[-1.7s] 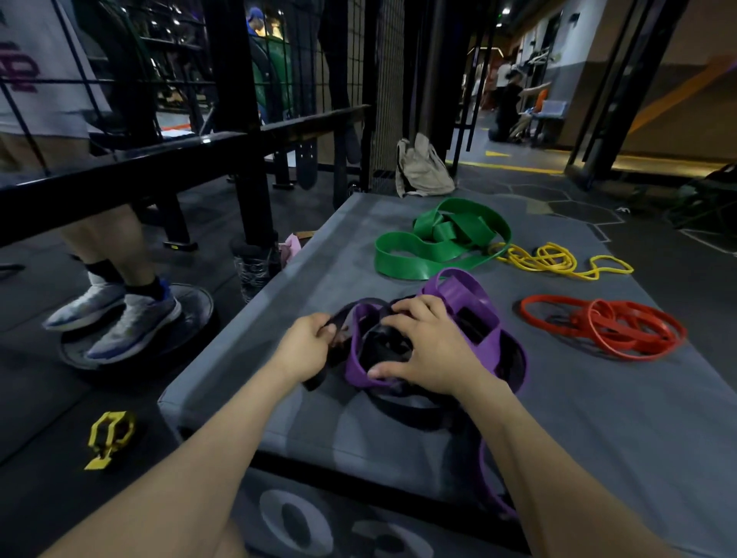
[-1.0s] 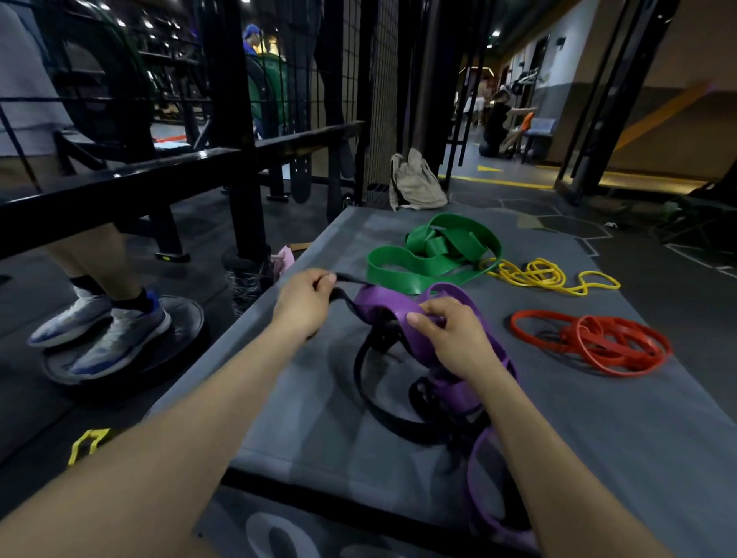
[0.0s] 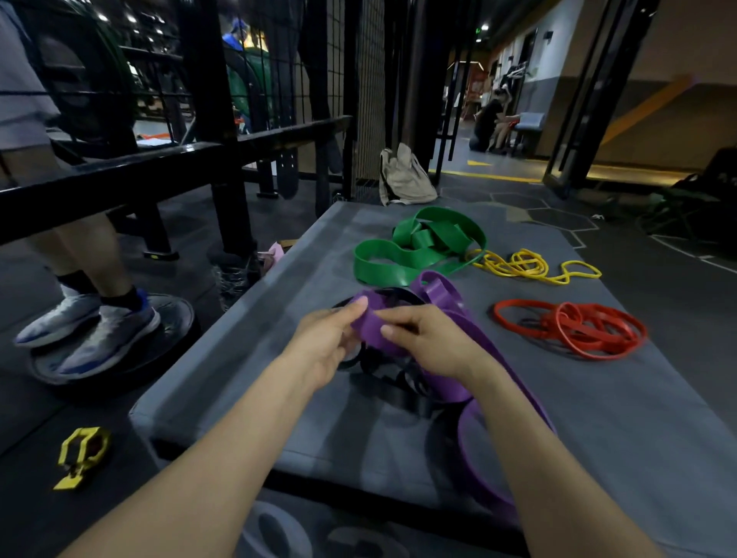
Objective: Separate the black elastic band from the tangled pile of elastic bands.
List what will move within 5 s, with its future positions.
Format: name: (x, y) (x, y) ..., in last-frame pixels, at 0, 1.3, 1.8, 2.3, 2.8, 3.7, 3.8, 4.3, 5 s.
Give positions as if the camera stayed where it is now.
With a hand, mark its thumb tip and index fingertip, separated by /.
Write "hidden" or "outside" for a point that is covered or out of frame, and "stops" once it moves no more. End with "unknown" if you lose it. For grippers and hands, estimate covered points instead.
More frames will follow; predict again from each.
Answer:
black elastic band: (386, 366) (378, 346) (375, 340) (366, 341) (350, 351) (372, 355) (391, 350) (412, 364) (381, 250)
purple elastic band: (449, 374) (439, 367) (422, 370) (397, 367) (388, 368) (428, 384) stops
left hand: (369, 303)/(371, 310) (370, 311)/(385, 326) (334, 321)/(336, 320) (293, 331)/(294, 331) (279, 362)/(281, 350) (344, 345)/(343, 322) (377, 375)/(370, 335) (398, 364)/(377, 353) (410, 122)/(421, 127)
right hand: (381, 328)/(367, 315) (413, 310)/(393, 303) (408, 348)/(398, 331) (351, 377)/(360, 390) (363, 377)/(362, 362) (411, 319)/(411, 307) (414, 318)/(413, 310) (466, 332)/(471, 317) (470, 211)/(495, 211)

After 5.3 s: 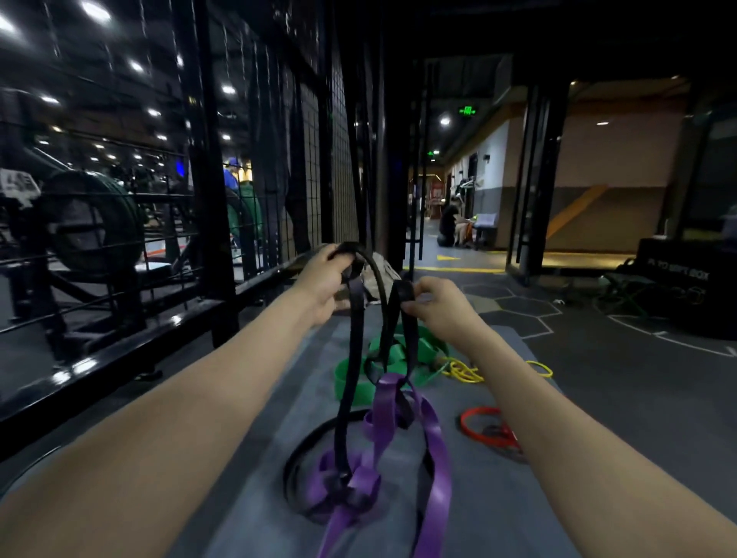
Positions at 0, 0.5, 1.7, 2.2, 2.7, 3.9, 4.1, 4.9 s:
black elastic band: (355, 362) (360, 393) (370, 396) (401, 350) (411, 353) (351, 360) (346, 418) (372, 376)
purple elastic band: (380, 449) (380, 449) (380, 449) (380, 449) (380, 449) (299, 428) (301, 411) (368, 446)
left hand: (351, 256)/(362, 253) (365, 318)/(369, 310) (360, 344)/(369, 354) (395, 249)/(408, 267) (415, 270)/(410, 282) (305, 288)/(311, 272) (344, 297)/(337, 286) (336, 302)/(319, 287)
right hand: (408, 304)/(414, 305) (426, 361)/(420, 359) (441, 336)/(464, 345) (424, 325)/(414, 321) (399, 310)/(401, 309) (339, 318)/(349, 314) (331, 384)/(336, 376) (420, 354)/(425, 358)

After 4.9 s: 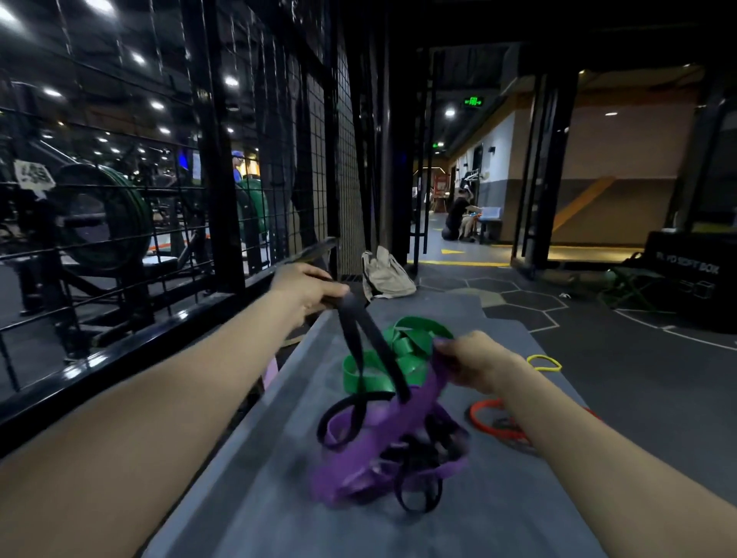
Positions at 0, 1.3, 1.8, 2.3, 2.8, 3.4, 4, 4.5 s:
black elastic band: (386, 368) (397, 391) (329, 406) (290, 394) (323, 382) (370, 392) (338, 404) (316, 410)
purple elastic band: (386, 437) (420, 494) (420, 494) (420, 494) (420, 494) (420, 494) (421, 531) (384, 470)
left hand: (349, 295)/(332, 280) (427, 353)/(415, 306) (324, 321)/(320, 346) (284, 315)/(274, 329) (321, 336)/(308, 335) (392, 368)/(387, 350) (353, 363)/(340, 362) (327, 360)/(303, 356)
right hand: (432, 346)/(438, 351) (396, 289)/(395, 292) (392, 376)/(385, 356) (358, 465)/(357, 442) (380, 375)/(396, 383) (392, 330)/(378, 332) (412, 493)/(422, 437) (406, 332)/(416, 330)

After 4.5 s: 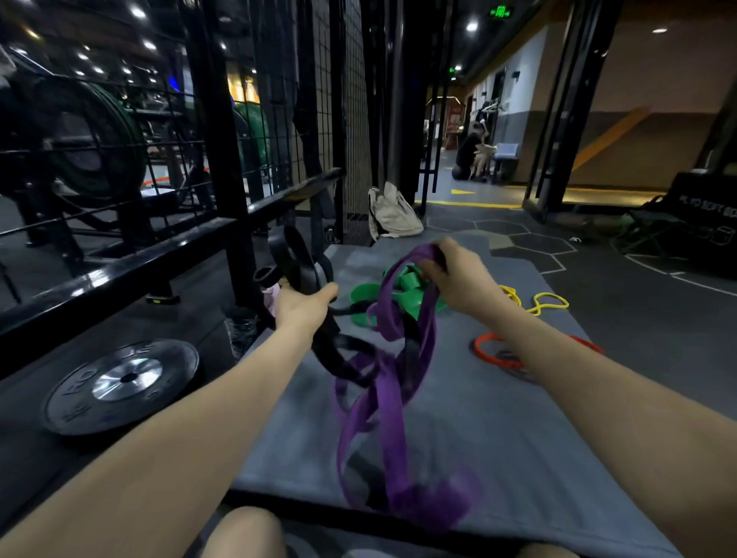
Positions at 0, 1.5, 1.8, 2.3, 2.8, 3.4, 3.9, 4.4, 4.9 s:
black elastic band: (325, 334) (312, 368) (319, 364) (306, 349) (318, 357) (319, 351) (323, 360) (326, 361) (330, 356)
purple elastic band: (394, 385) (397, 422) (399, 418) (392, 379) (416, 404) (403, 395) (419, 395) (406, 417) (390, 385)
left hand: (335, 285)/(310, 282) (316, 334)/(302, 335) (327, 332)/(314, 330) (317, 322)/(296, 319) (336, 348)/(315, 343) (334, 351)/(316, 345) (336, 357)/(312, 346) (341, 357)/(320, 348) (343, 353)/(323, 344)
right hand: (419, 257)/(429, 256) (371, 386)/(374, 384) (386, 387)/(375, 376) (396, 327)/(390, 313) (421, 361)/(433, 339) (383, 328)/(402, 343) (441, 311)/(443, 326) (370, 385)/(390, 378) (395, 304)/(401, 323)

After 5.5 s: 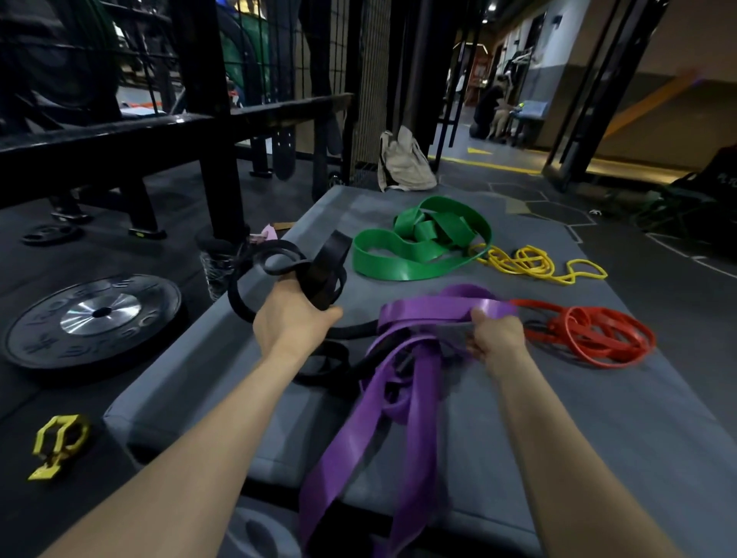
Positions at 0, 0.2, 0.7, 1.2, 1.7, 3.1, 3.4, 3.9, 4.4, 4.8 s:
black elastic band: (317, 297) (317, 300) (312, 304) (306, 335) (301, 339) (292, 303) stops
purple elastic band: (409, 374) (413, 375) (423, 382) (420, 350) (400, 355) (390, 357) (388, 358) (396, 358) (436, 342) (413, 347)
left hand: (337, 304)/(312, 289) (336, 305)/(312, 292) (334, 306)/(307, 293) (324, 306)/(295, 292) (314, 302)/(288, 291) (374, 311)/(373, 304) (393, 404)/(361, 391) (420, 434)/(401, 419) (461, 289)/(468, 299) (428, 401)/(406, 387)
right hand: (469, 305)/(471, 326) (471, 289)/(493, 287) (365, 370)/(375, 332) (436, 234)/(434, 254) (427, 316)/(441, 285) (425, 312)/(425, 302) (445, 365)/(449, 346) (456, 436)/(459, 412) (458, 445)/(470, 422) (492, 446)/(487, 375)

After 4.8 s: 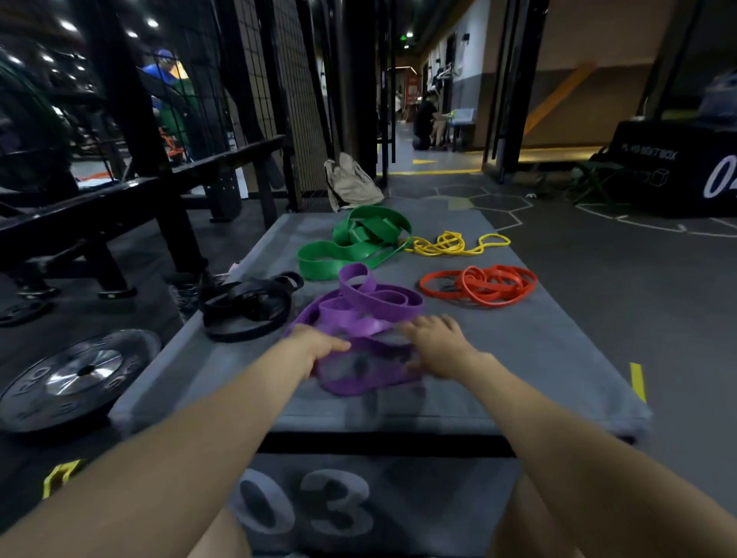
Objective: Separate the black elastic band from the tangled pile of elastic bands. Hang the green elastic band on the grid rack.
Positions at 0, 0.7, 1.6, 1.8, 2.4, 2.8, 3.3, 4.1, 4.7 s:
green elastic band: (357, 243) (357, 243) (363, 250) (363, 249) (329, 87) outside outside hidden hidden
left hand: (353, 349)/(339, 346) (332, 261)/(322, 246) (351, 250)/(349, 247) (349, 238)/(347, 238) (291, 19)/(289, 34) outside outside unknown
right hand: (403, 370)/(396, 324) (386, 265)/(395, 256) (379, 241)/(383, 219) (388, 234)/(388, 230) (337, 46)/(348, 50) outside outside unknown

